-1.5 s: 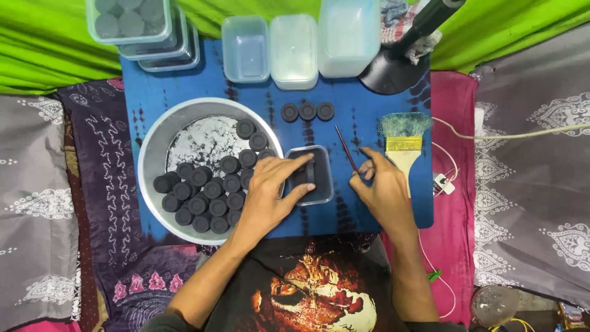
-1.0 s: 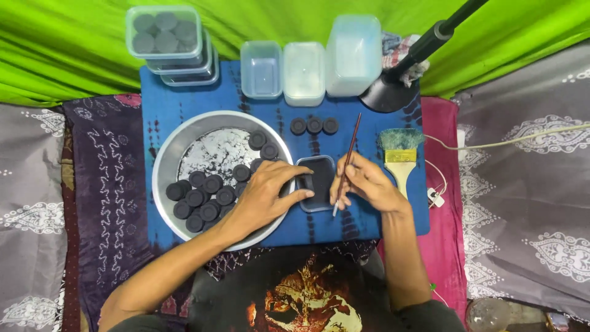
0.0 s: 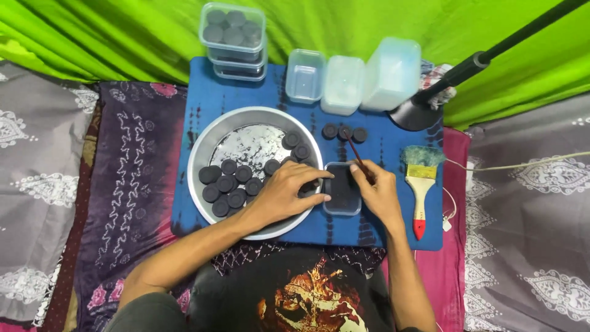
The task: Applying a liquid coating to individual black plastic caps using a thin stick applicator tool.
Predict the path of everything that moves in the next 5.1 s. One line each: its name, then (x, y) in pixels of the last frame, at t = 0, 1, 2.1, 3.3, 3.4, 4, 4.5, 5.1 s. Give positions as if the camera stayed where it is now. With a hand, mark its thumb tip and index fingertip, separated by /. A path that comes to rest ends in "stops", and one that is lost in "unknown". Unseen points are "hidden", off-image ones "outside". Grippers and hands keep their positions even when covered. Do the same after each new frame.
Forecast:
thin dark red stick applicator: (356, 154) (303, 143) (380, 181) (436, 203) (441, 213) (446, 242) (444, 249) (443, 252)
round metal bowl: (255, 172) (258, 177) (303, 188) (311, 192) stops
small clear tub of dark coating: (342, 189) (333, 188) (386, 208) (397, 211) stops
round black cap: hidden (214, 164) (289, 185) (395, 204) (399, 204) (398, 214) stops
left hand: (328, 198)/(331, 175) (224, 168)/(213, 151) (289, 194)/(284, 176) (394, 216)/(400, 188) (395, 216)/(402, 189) (396, 224)/(407, 201) (397, 224)/(405, 205) (399, 224)/(406, 209)
right hand: (350, 166)/(345, 165) (306, 147)/(304, 139) (384, 186)/(379, 180) (426, 205)/(430, 203) (419, 211)/(427, 211) (403, 224)/(420, 228) (401, 226)/(417, 231) (399, 223)/(416, 229)

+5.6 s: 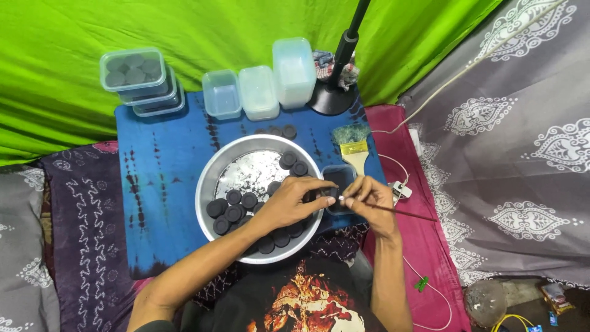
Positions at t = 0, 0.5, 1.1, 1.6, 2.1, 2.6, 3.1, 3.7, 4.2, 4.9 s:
thin dark red stick applicator: (388, 209) (387, 209) (361, 190) (303, 164) (278, 164) (297, 158) (343, 161) (313, 161) (347, 177) (348, 195)
round metal bowl: (259, 198) (259, 198) (259, 198) (267, 195) (242, 203) (229, 203) stops
small clear tub of dark coating: (339, 190) (339, 190) (339, 190) (342, 192) (323, 182) (327, 187) (339, 190) (309, 192) stops
round black cap: (332, 194) (330, 194) (299, 182) hidden hidden hidden hidden hidden hidden hidden
round black cap: hidden hidden hidden (224, 190) (196, 201) (233, 195) (297, 193) (281, 190) (294, 185) (300, 193)
left hand: (333, 199)/(337, 184) (331, 200)/(333, 184) (299, 192)/(301, 173) (232, 195)/(228, 176) (204, 206)/(198, 189) (238, 205)/(231, 181) (298, 202)/(302, 183) (282, 200)/(282, 177) (297, 196)/(295, 173) (299, 203)/(300, 181)
right hand: (345, 201)/(362, 202) (347, 193)/(360, 195) (345, 169)/(333, 165) (304, 158)/(306, 156) (276, 162)/(278, 161) (291, 161)/(290, 150) (346, 170)/(343, 163) (314, 170)/(313, 165) (353, 169)/(341, 182) (311, 199)/(325, 195)

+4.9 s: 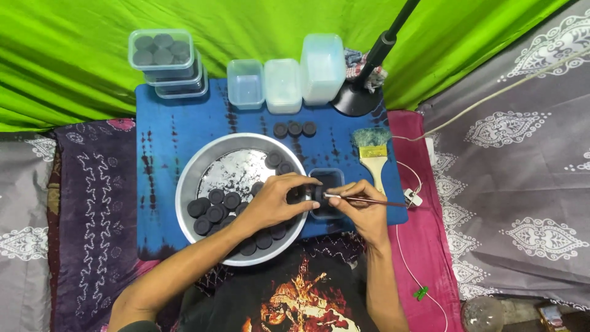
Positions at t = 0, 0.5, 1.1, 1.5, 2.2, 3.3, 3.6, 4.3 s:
thin dark red stick applicator: (367, 200) (375, 217) (381, 214) (378, 209) stops

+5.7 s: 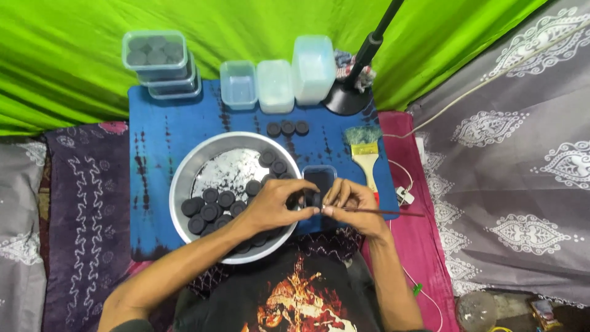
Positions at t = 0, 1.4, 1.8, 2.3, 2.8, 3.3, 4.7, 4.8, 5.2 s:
thin dark red stick applicator: (373, 211) (376, 206) (374, 176) (375, 188) stops
right hand: (323, 211)/(341, 208) (327, 202)/(346, 200) (334, 188)/(337, 181) (327, 189)/(333, 191) (327, 189)/(334, 192) (328, 189)/(338, 193) (324, 195)/(335, 198) stops

